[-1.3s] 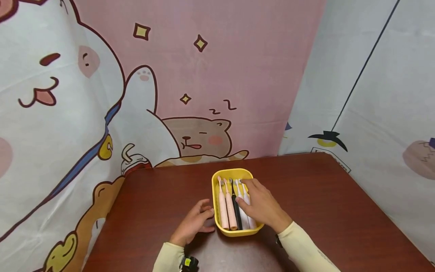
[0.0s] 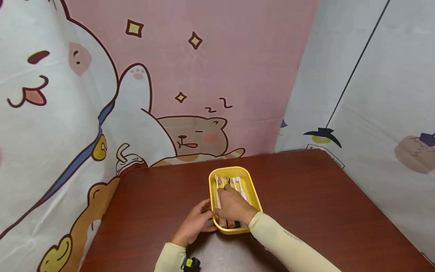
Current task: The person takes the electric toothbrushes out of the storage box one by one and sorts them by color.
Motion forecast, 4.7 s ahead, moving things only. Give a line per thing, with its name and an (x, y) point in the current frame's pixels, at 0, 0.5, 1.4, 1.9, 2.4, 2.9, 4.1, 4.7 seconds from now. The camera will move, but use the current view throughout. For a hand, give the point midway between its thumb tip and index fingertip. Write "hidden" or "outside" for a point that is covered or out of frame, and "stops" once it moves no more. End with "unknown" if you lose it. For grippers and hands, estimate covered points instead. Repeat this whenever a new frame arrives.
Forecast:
pink electric toothbrush: (219, 202) (219, 203) (218, 202) (220, 201) (224, 196) (235, 178) (272, 161) (276, 160)
right hand: (221, 204) (220, 210) (223, 208) (223, 204) (226, 193) (239, 179) (277, 162) (282, 161)

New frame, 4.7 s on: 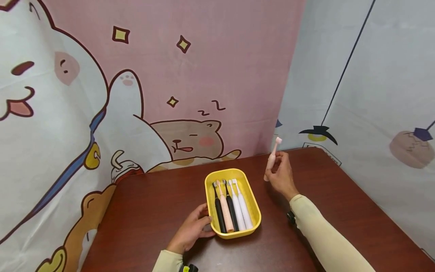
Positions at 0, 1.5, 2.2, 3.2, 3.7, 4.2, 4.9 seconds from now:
right hand: (277, 162) (275, 166) (274, 167) (248, 178) (217, 193) (212, 203) (216, 213)

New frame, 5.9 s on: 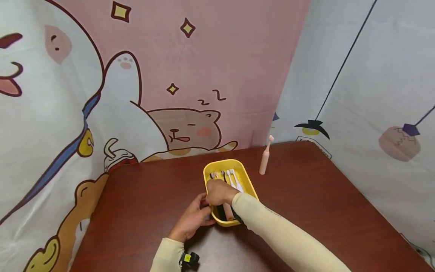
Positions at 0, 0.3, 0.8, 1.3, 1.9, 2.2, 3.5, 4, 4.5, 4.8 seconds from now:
black electric toothbrush: (217, 199) (217, 200) (217, 199) (217, 199) (217, 198) (217, 198) (215, 194) (220, 189) (233, 174) (252, 165)
right hand: (215, 199) (213, 202) (216, 193) (215, 193) (216, 189) (216, 187) (217, 190) (223, 182) (238, 169) (259, 160)

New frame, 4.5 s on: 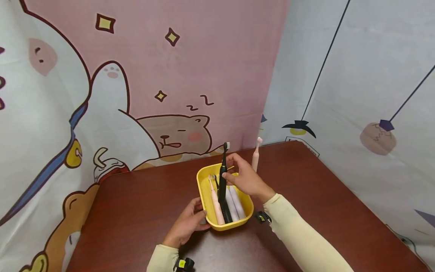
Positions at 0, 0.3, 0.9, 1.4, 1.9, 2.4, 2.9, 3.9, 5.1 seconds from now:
black electric toothbrush: (223, 176) (242, 166) (272, 165) (283, 166) (291, 168) stops
right hand: (228, 171) (247, 162) (279, 161) (289, 163) (298, 164) (301, 165) (300, 167) (301, 166) (301, 159)

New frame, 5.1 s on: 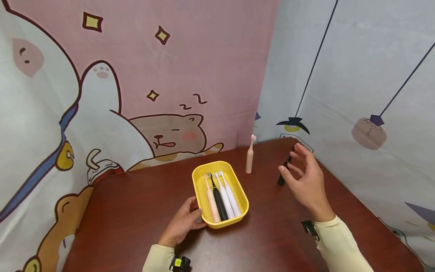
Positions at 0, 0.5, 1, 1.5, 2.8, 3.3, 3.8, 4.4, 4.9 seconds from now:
pink electric toothbrush: (211, 199) (211, 199) (211, 199) (211, 199) (207, 199) (206, 199) (206, 198) (211, 184) (229, 160)
right hand: (293, 156) (240, 166) (210, 180) (211, 190) (209, 198) (211, 207) (209, 203) (214, 181) (233, 163)

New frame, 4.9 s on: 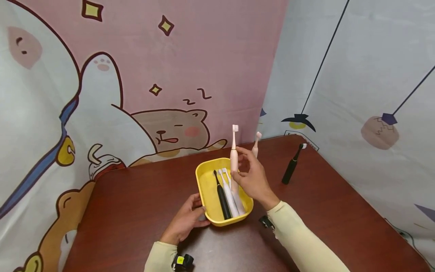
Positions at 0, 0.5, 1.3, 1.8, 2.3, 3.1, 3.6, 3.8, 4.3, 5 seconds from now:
pink electric toothbrush: (234, 158) (252, 153) (266, 155) (266, 152) stops
right hand: (238, 161) (257, 153) (271, 158) (272, 154) (272, 150) (273, 149) (272, 149) (272, 147) (264, 152) (224, 163)

